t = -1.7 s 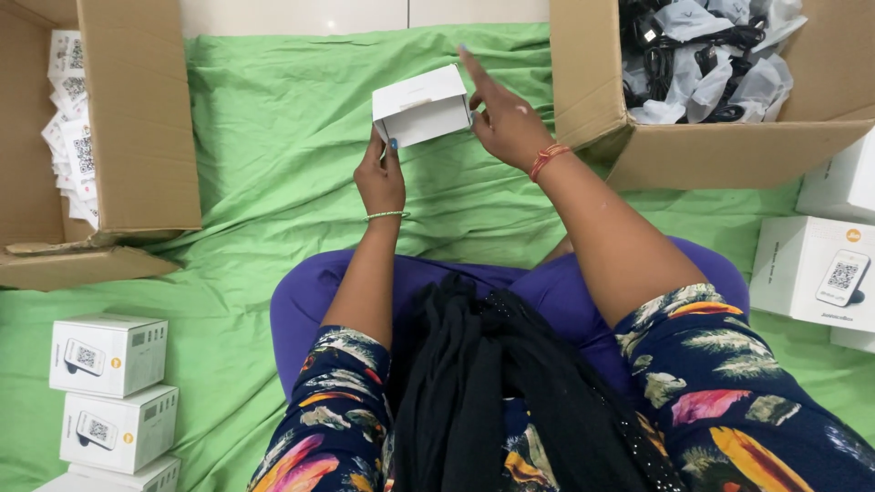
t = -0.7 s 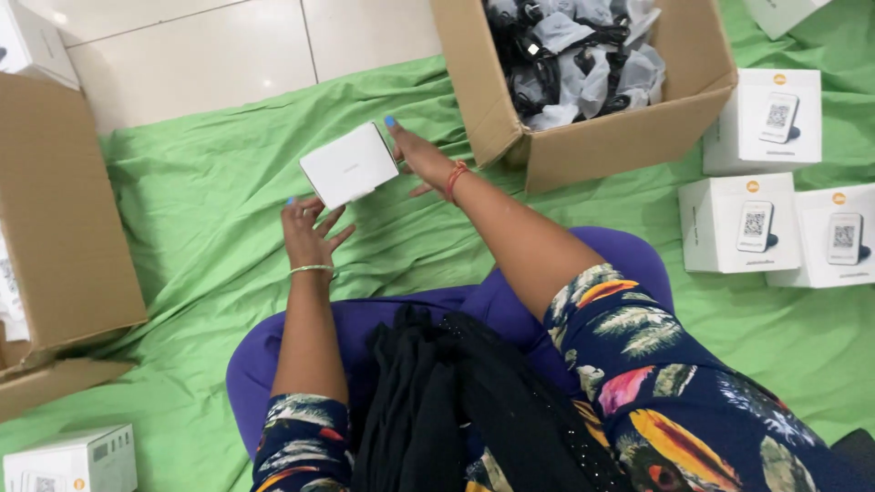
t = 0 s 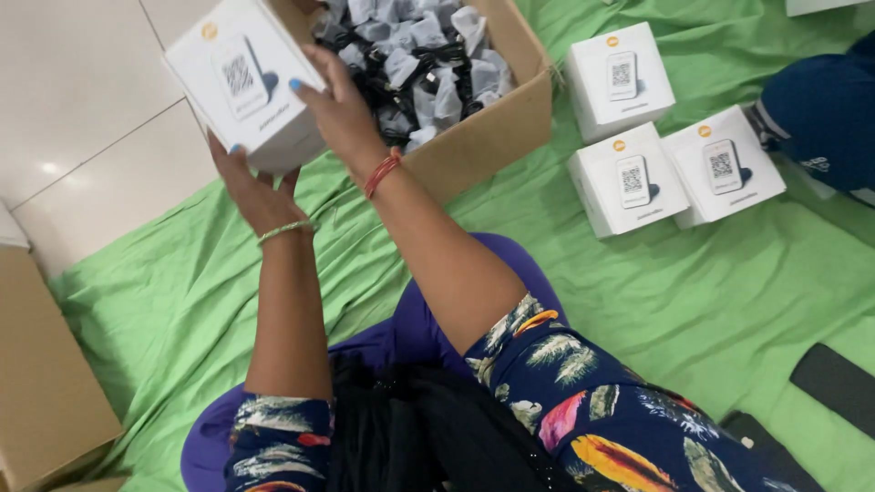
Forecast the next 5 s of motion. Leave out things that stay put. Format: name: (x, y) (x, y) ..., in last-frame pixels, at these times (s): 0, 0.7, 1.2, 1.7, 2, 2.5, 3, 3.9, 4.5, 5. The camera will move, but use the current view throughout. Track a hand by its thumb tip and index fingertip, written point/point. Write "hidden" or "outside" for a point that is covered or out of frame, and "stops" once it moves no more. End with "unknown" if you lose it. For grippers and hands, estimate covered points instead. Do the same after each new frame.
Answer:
white Jio product box: (246, 79) (659, 75) (500, 266) hidden hidden hidden hidden hidden hidden hidden
white Jio product box: hidden hidden hidden outside outside outside (257, 267) (284, 250) (294, 251) (295, 250)
left hand: (243, 152)/(222, 130) (565, 87)/(561, 62) (232, 261)/(205, 239) outside outside outside (285, 308)/(218, 274) (344, 284)/(298, 245) (345, 287)/(290, 247) (345, 285)/(285, 249)
right hand: (305, 90)/(312, 55) (607, 84)/(699, 61) (247, 284)/(209, 245) outside outside (120, 465)/(139, 420) (318, 256)/(324, 248) (354, 251)/(351, 236) (348, 245)/(355, 248) (352, 236)/(349, 241)

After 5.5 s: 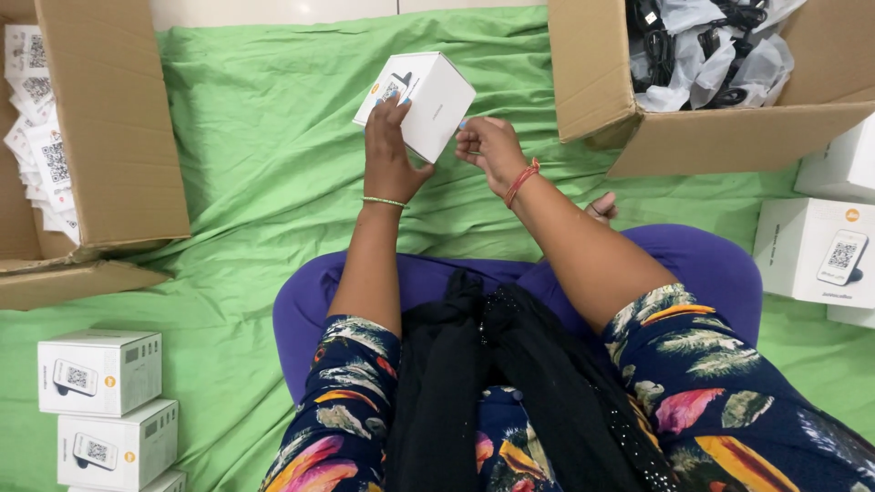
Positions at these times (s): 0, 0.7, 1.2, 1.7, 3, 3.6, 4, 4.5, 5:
white Jio product box: (416, 105) (416, 105) (422, 100) (432, 108) (432, 108) (418, 111) (435, 109) (440, 122) (442, 122)
left hand: (432, 165)/(407, 101) (430, 166)/(404, 102) (422, 154)/(382, 93) (422, 158)/(392, 96) (421, 163)/(394, 93) (412, 152)/(368, 92) (418, 155)/(384, 93) (418, 163)/(398, 88) (420, 166)/(401, 93)
right hand: (467, 122)/(462, 126) (463, 123)/(459, 128) (458, 120)/(469, 83) (461, 137)/(452, 133) (454, 139)/(447, 128) (471, 111)/(458, 68) (472, 117)/(465, 67) (484, 139)/(450, 84) (479, 93)/(469, 76)

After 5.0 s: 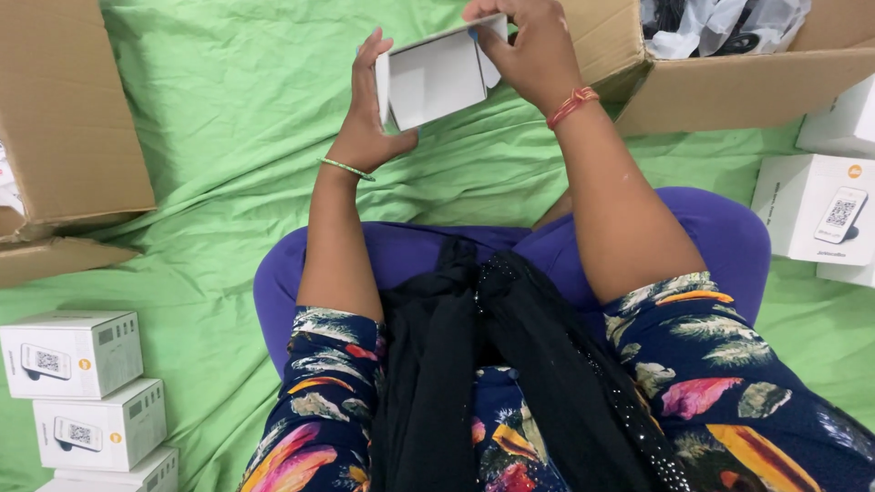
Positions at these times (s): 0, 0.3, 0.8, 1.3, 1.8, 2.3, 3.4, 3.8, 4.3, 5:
white Jio product box: (436, 75) (424, 72) (443, 73) (423, 72) (435, 86) (418, 69) (419, 63) (414, 53) (434, 54) (431, 42)
left hand: (411, 126)/(388, 39) (381, 68)/(375, 48) (423, 104)/(393, 51) (365, 70)/(362, 61) (397, 79)/(379, 56) (378, 61)/(372, 55) (381, 60)/(369, 44) (386, 70)/(393, 51) (401, 63)/(405, 49) (401, 74)/(410, 41)
right hand: (478, 39)/(467, 18) (463, 18)/(470, 5) (481, 34)/(473, 1) (463, 40)/(459, 42) (475, 52)/(467, 53) (460, 97)/(472, 75) (441, 132)/(416, 99) (434, 98)/(414, 63) (397, 88)/(398, 64) (445, 115)/(437, 82)

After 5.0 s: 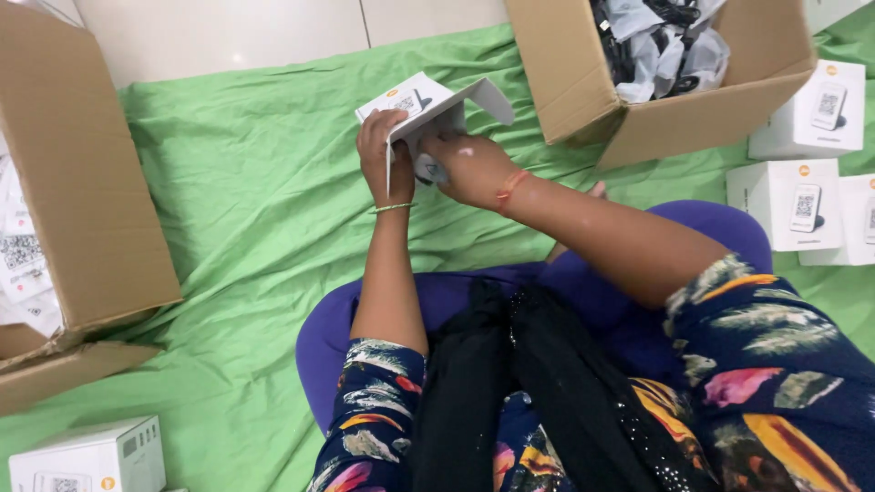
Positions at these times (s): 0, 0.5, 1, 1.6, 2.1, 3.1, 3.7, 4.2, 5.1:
white Jio product box: (417, 116) (452, 125) (452, 125) (457, 120) (435, 144) (449, 110) (446, 102) (449, 117) (440, 125)
black cable in plastic wrap: (429, 167) (560, 56) outside hidden hidden hidden hidden hidden hidden
left hand: (394, 146)/(400, 118) (394, 203)/(348, 148) (598, 2)/outside (439, 152)/(410, 110) (431, 188)/(371, 166) (398, 143)/(379, 122) (398, 150)/(363, 115) (418, 153)/(402, 126) (423, 160)/(397, 150)
right hand: (439, 173)/(428, 148) (570, 36)/(554, 38) outside (482, 136)/(476, 69) (469, 174)/(456, 122) (480, 103)/(477, 84) (465, 138)/(468, 61) (473, 130)/(459, 109) (460, 142)/(473, 121)

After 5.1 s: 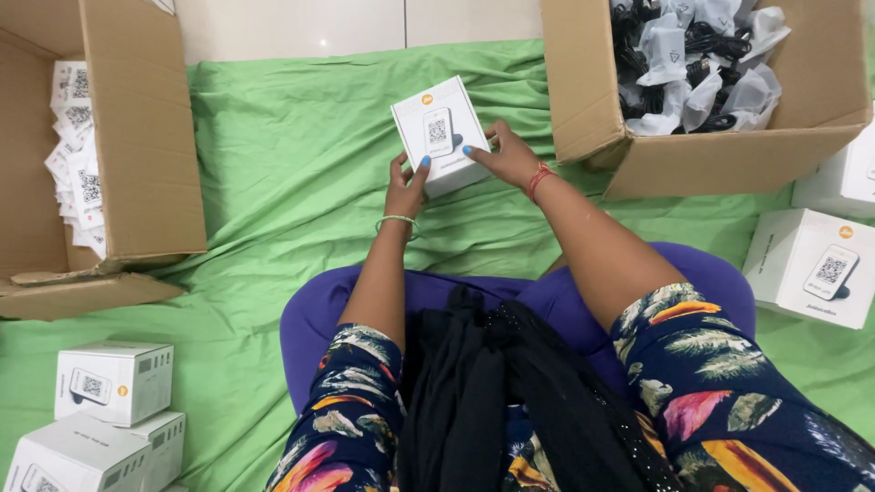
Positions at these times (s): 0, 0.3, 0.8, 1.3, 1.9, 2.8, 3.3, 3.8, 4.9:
white Jio product box: (443, 134) (442, 121) outside outside outside outside outside outside hidden
white Jio product box: (77, 459) (77, 459) (77, 459) (77, 459) (77, 459) (106, 474) (127, 414) (413, 234) (503, 155)
left hand: (430, 166)/(412, 153) (420, 150)/(404, 136) outside (831, 102)/(817, 92) (583, 29)/(576, 1) (165, 428)/(102, 468) (234, 364)/(154, 368) (453, 253)/(467, 174) (490, 216)/(498, 164)
right hand: (467, 153)/(486, 135) (465, 125)/(484, 105) (848, 4)/outside outside (624, 37)/(639, 11) (232, 396)/(226, 376) (236, 302)/(236, 280) (479, 155)/(478, 143) (522, 193)/(516, 189)

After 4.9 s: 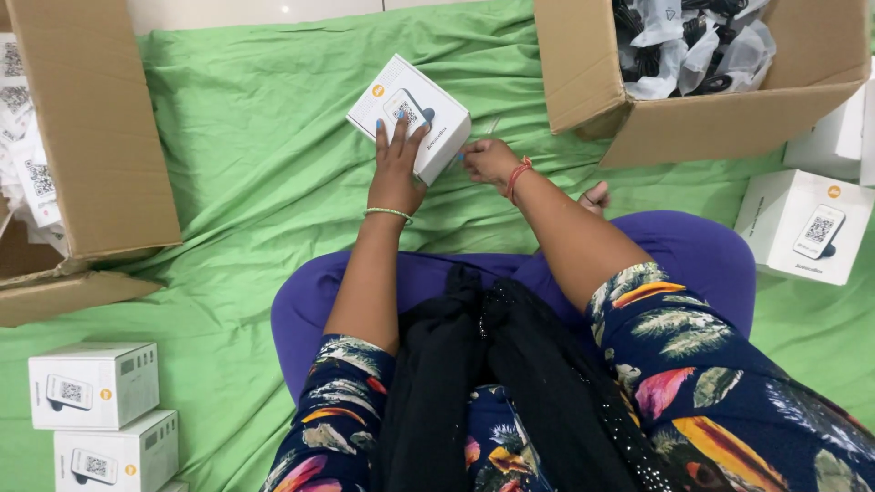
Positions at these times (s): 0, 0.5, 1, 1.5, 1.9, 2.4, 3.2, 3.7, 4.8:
white Jio product box: (409, 118) (420, 115) (433, 104) (435, 101) (438, 104) (448, 98) (458, 104) (444, 104) (431, 105)
left hand: (424, 185)/(427, 127) (432, 175)/(414, 121) (431, 185)/(402, 106) (435, 173)/(393, 103) (427, 154)/(424, 116) (408, 131)/(399, 111) (423, 132)/(413, 104) (423, 137)/(419, 110) (424, 129)/(419, 104)
right hand: (463, 159)/(457, 154) (456, 157)/(458, 158) (452, 136)/(454, 144) (478, 102)/(476, 117) (462, 107)/(449, 111) (449, 161)/(445, 161) (452, 151)/(438, 130) (410, 147)/(406, 125) (415, 132)/(408, 112)

